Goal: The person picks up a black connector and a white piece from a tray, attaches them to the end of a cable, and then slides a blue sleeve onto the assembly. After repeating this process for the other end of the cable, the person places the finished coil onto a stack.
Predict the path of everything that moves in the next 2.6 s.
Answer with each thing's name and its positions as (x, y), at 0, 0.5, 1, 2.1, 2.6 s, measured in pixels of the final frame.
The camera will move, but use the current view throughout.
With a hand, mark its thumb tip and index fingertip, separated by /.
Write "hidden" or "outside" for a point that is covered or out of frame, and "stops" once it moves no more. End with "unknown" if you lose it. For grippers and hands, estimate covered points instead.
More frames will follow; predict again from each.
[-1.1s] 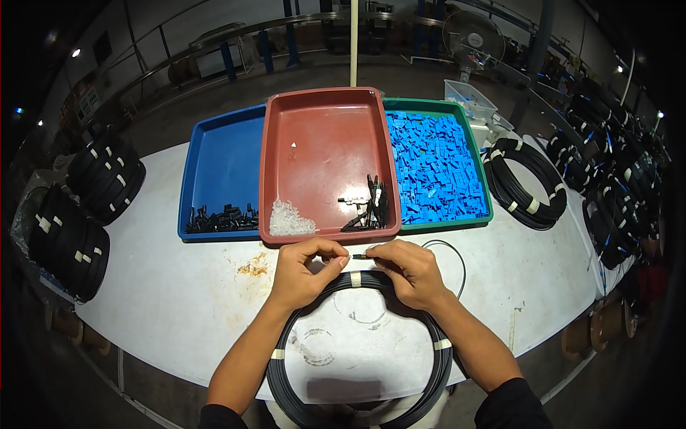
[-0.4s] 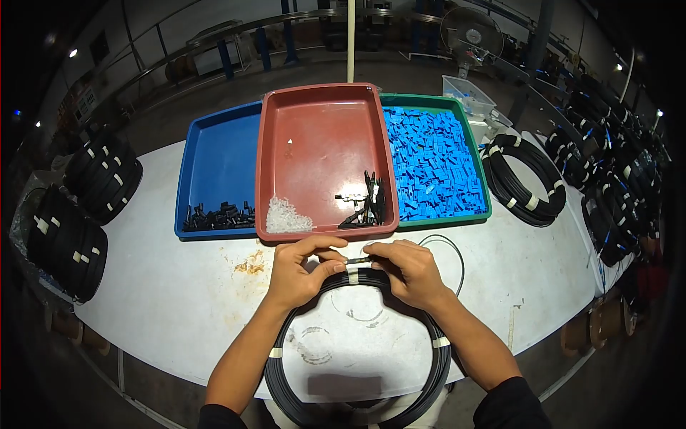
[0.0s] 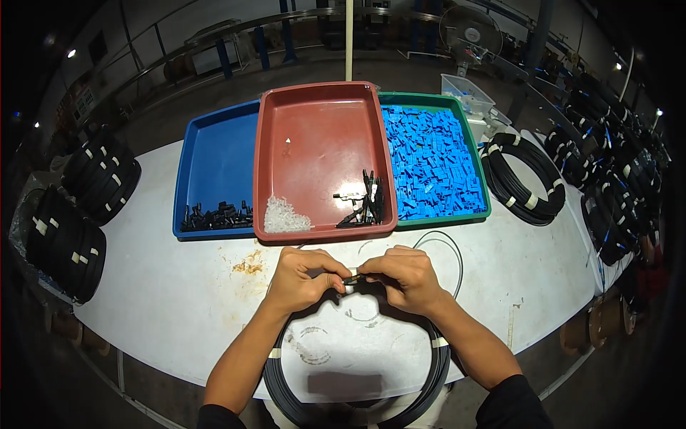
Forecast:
black cable end with connector: (355, 279) (354, 278) (357, 266) (430, 201) (425, 201)
left hand: (336, 277)/(347, 272) (332, 277)/(345, 273) (340, 270)/(344, 260) (399, 155)/(414, 147) (408, 139)/(422, 134)
right hand: (373, 277)/(364, 269) (377, 279)/(364, 270) (371, 270)/(367, 258) (434, 209)/(437, 202) (433, 210)/(435, 204)

